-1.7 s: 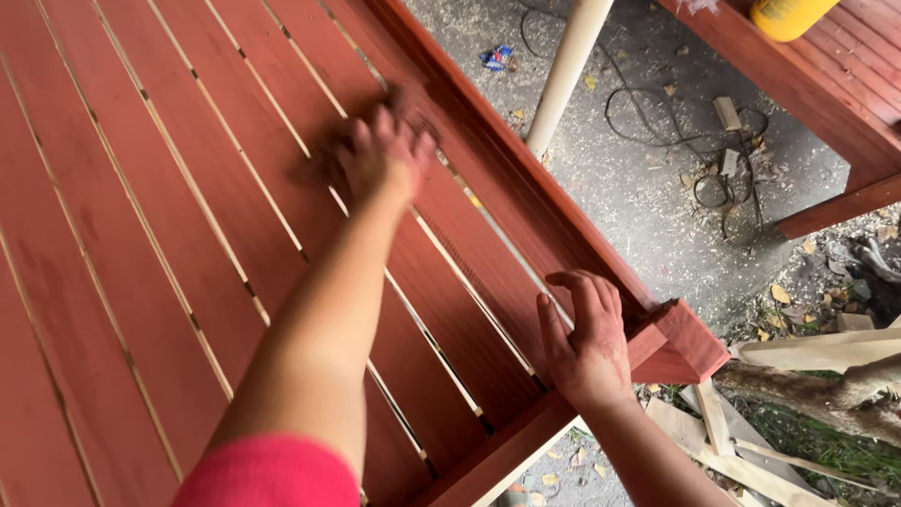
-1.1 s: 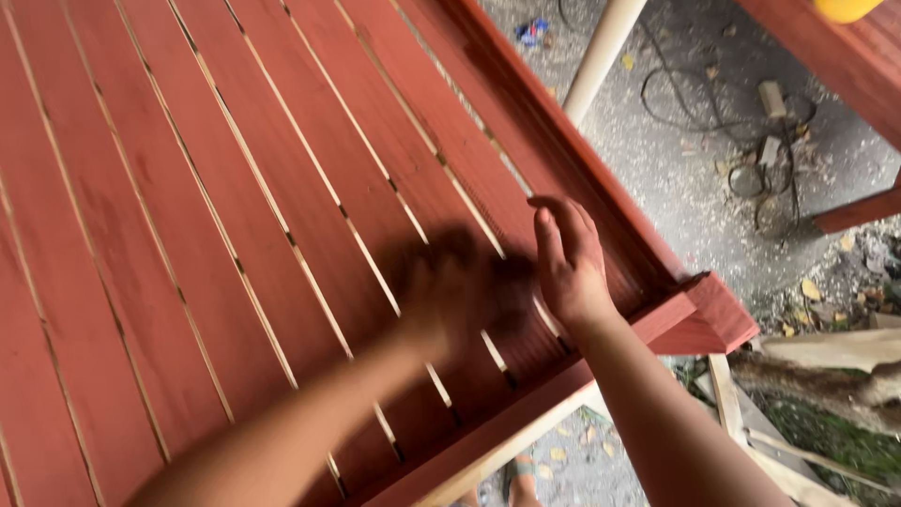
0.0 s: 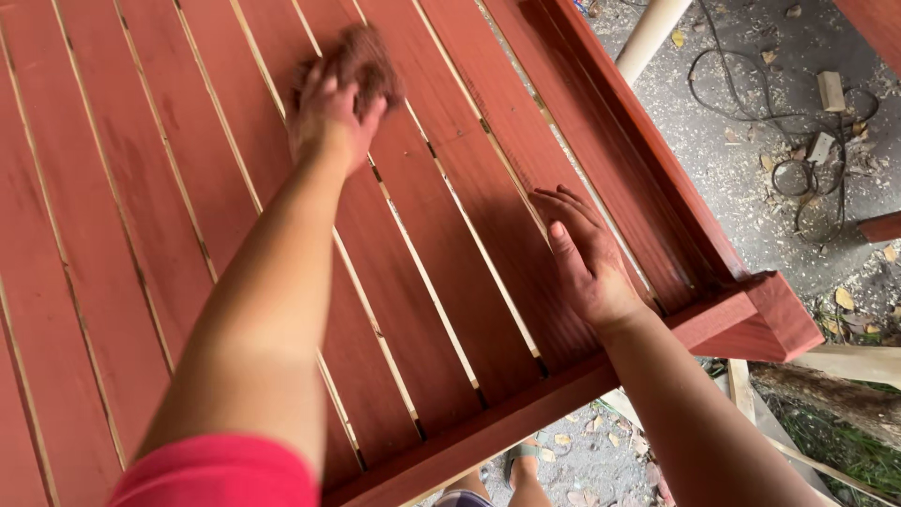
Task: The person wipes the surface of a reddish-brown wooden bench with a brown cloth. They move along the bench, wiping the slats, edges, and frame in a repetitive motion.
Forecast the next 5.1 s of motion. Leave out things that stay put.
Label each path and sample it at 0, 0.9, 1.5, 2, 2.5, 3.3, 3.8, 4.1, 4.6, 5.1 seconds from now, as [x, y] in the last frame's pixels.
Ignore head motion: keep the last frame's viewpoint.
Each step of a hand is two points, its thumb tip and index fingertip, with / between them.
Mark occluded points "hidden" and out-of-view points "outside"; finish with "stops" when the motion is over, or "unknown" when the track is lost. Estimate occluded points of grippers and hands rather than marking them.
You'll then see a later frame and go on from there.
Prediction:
brown cloth: [352, 73] [311, 101] [409, 310] [278, 138] [307, 277] [465, 342] outside [408, 91] [447, 52] [463, 105]
left hand: [391, 110]/[358, 83] [349, 133]/[306, 94] [383, 327]/[393, 285] [306, 149]/[284, 126] [260, 271]/[281, 262] [437, 339]/[438, 306] [344, 8]/outside [431, 124]/[414, 97] [446, 52]/[449, 43] [471, 138]/[466, 110]
right hand: [552, 224]/[536, 197] [460, 249]/[457, 191] [475, 241]/[471, 188] [479, 237]/[475, 189] [476, 239]/[469, 195] [496, 228]/[497, 189] [500, 249]/[518, 205] [505, 241]/[526, 193] [524, 238]/[555, 188] [528, 235]/[554, 183]

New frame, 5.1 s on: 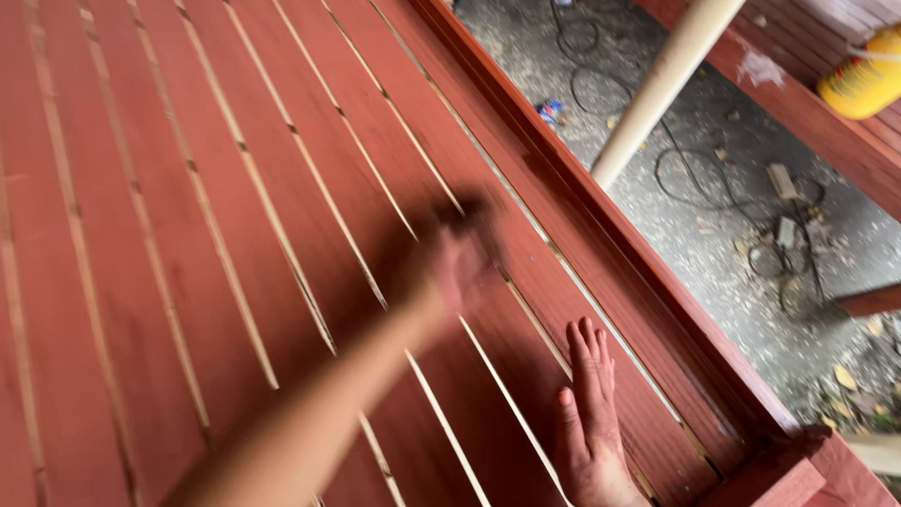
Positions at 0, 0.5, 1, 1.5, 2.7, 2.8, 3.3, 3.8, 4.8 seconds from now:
brown cloth: [467, 237] [370, 232] [370, 239] [497, 466] outside outside outside outside [234, 479]
left hand: [479, 268]/[469, 239] [357, 233]/[378, 226] [408, 276]/[369, 233] outside/[507, 466] outside outside outside outside [199, 483]/[213, 442]
right hand: [560, 389]/[576, 327] [552, 388]/[553, 329] [530, 373]/[525, 324] [509, 345]/[503, 301] outside/[146, 484] outside outside outside [188, 475]/[209, 404]

